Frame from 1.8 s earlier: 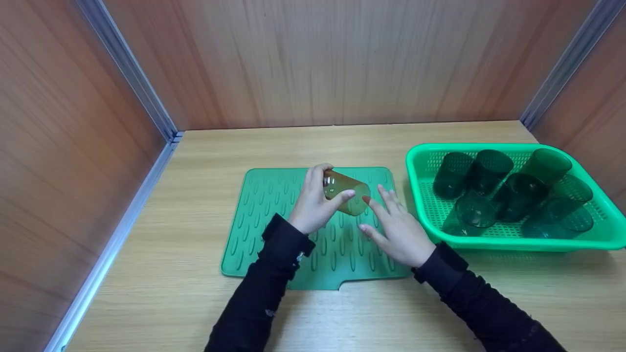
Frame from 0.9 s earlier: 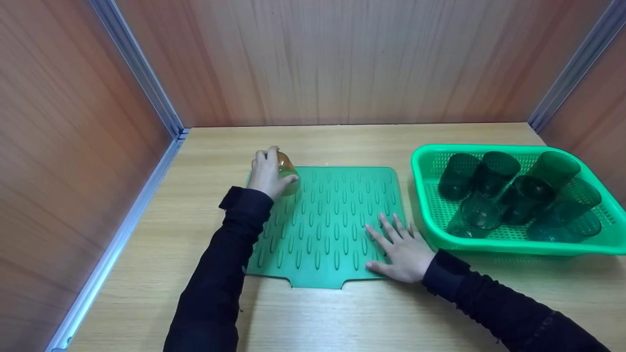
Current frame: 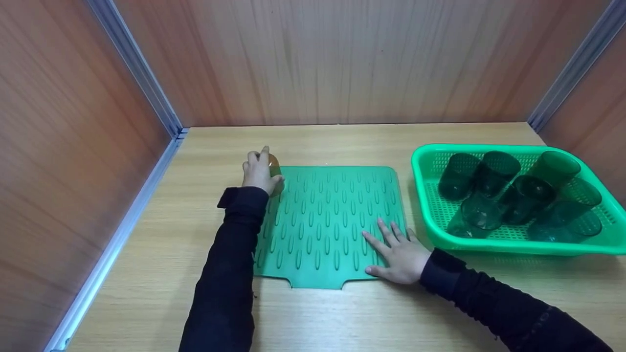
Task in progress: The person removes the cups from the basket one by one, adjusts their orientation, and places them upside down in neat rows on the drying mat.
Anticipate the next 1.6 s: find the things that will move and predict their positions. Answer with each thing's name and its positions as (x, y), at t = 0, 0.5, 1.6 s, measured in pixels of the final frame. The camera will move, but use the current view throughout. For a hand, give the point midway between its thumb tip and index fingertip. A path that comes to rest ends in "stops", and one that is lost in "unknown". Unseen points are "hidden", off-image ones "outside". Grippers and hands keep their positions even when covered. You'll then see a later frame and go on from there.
left hand: (271, 161) (272, 155) (335, 159)

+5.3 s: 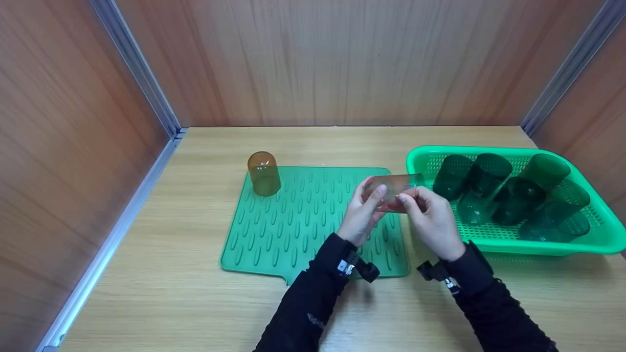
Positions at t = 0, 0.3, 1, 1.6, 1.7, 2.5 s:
pink translucent cup: (395, 193) (384, 193) (369, 181) (354, 176) (346, 172) (322, 172)
left hand: (374, 181) (368, 181) (356, 163) (354, 164) (347, 161) (325, 160)
right hand: (395, 200) (387, 201) (377, 206) (370, 230) (369, 237) unknown

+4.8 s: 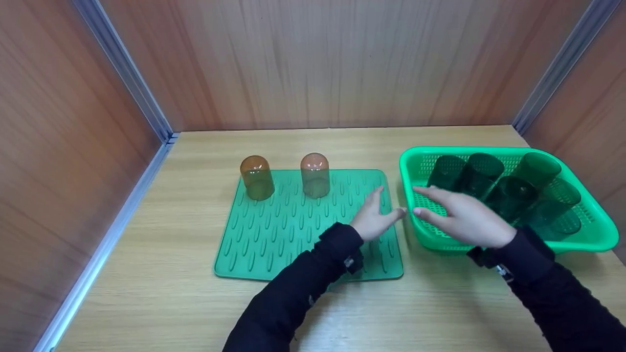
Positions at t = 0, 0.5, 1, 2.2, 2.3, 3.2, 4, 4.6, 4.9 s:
dark smoky cup: (445, 177) (445, 177) (444, 178) (433, 174) (432, 169) (404, 175) (378, 193) (368, 194) (369, 190)
left hand: (388, 195) (410, 207) (421, 209) (421, 210) (422, 210) (397, 204) (361, 182) (353, 177) (357, 173)
right hand: (410, 199) (426, 166) (430, 176) (434, 166) (434, 162) (414, 179) (386, 200) (379, 211) (373, 216)

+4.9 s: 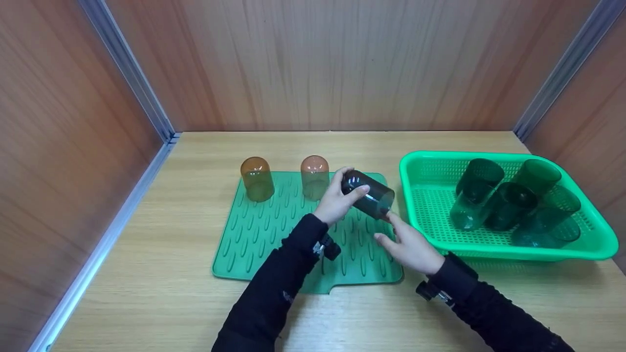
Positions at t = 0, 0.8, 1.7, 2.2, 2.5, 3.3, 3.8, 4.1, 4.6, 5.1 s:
dark smoky cup: (368, 194) (370, 181) stops
left hand: (356, 177) (373, 172) (375, 171) (377, 169) (376, 168) (369, 171) (390, 190) (404, 208) (418, 211) (418, 212)
right hand: (372, 220) (364, 265) unknown

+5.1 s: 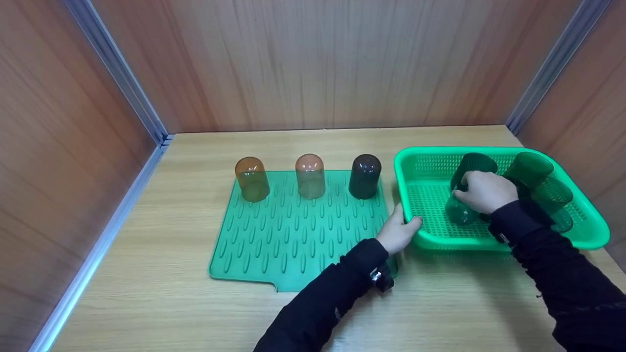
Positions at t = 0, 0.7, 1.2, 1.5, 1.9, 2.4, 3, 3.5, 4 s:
pink translucent cup: (465, 202) (459, 202) (451, 192) (440, 174) (426, 173) (407, 180) (394, 186) (372, 199) (356, 199)
left hand: (413, 208) (413, 209) (415, 210) (415, 208) (415, 209) (408, 202) (366, 192) (342, 182) (342, 183)
right hand: (457, 194) (453, 201) (448, 194) (439, 182) (428, 181) (414, 188) (401, 194) (378, 206) (366, 212)

